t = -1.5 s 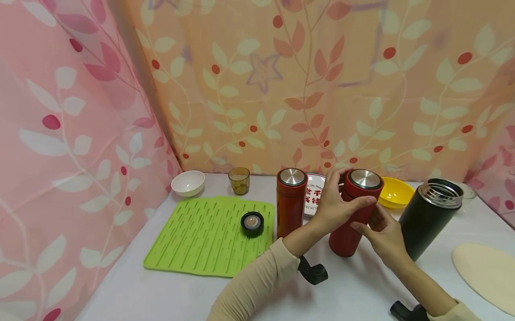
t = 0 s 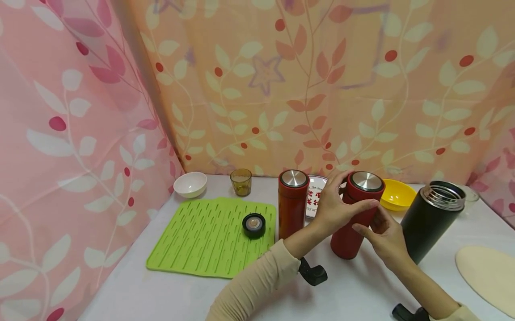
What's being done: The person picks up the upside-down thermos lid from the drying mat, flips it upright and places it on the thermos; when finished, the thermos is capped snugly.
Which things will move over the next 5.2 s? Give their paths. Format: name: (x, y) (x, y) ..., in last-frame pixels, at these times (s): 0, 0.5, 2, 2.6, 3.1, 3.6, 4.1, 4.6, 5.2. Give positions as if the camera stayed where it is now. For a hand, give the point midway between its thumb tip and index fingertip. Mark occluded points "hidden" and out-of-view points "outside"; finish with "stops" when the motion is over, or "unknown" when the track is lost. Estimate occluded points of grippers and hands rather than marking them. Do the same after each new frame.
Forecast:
black thermos lid: (254, 226) (254, 226) (254, 226) (254, 226) (254, 225) (254, 225) (254, 203) (284, 209) (325, 222)
left hand: (367, 184) (364, 184) (326, 238) (253, 221) (252, 223) (253, 224) (252, 202) (280, 212) (319, 226)
right hand: (361, 210) (360, 211) (360, 211) (361, 210) (360, 210) (360, 211) (365, 210) (386, 209) (337, 222)

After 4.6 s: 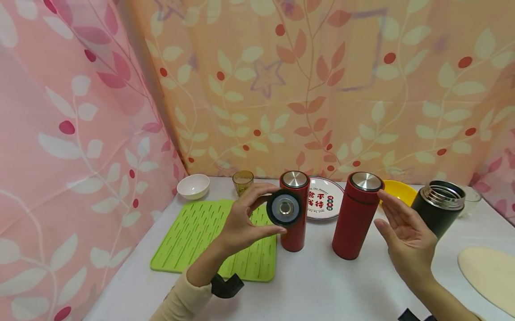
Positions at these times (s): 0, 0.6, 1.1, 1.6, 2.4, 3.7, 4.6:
black thermos lid: (285, 208) (324, 220) (324, 222) (331, 224) (333, 223) (402, 197) (448, 188)
left hand: (281, 211) (319, 225) (313, 216) (320, 225) (326, 223) (400, 197) (454, 186)
right hand: (386, 208) (337, 221) (335, 224) (341, 218) (341, 224) (435, 216) (434, 217)

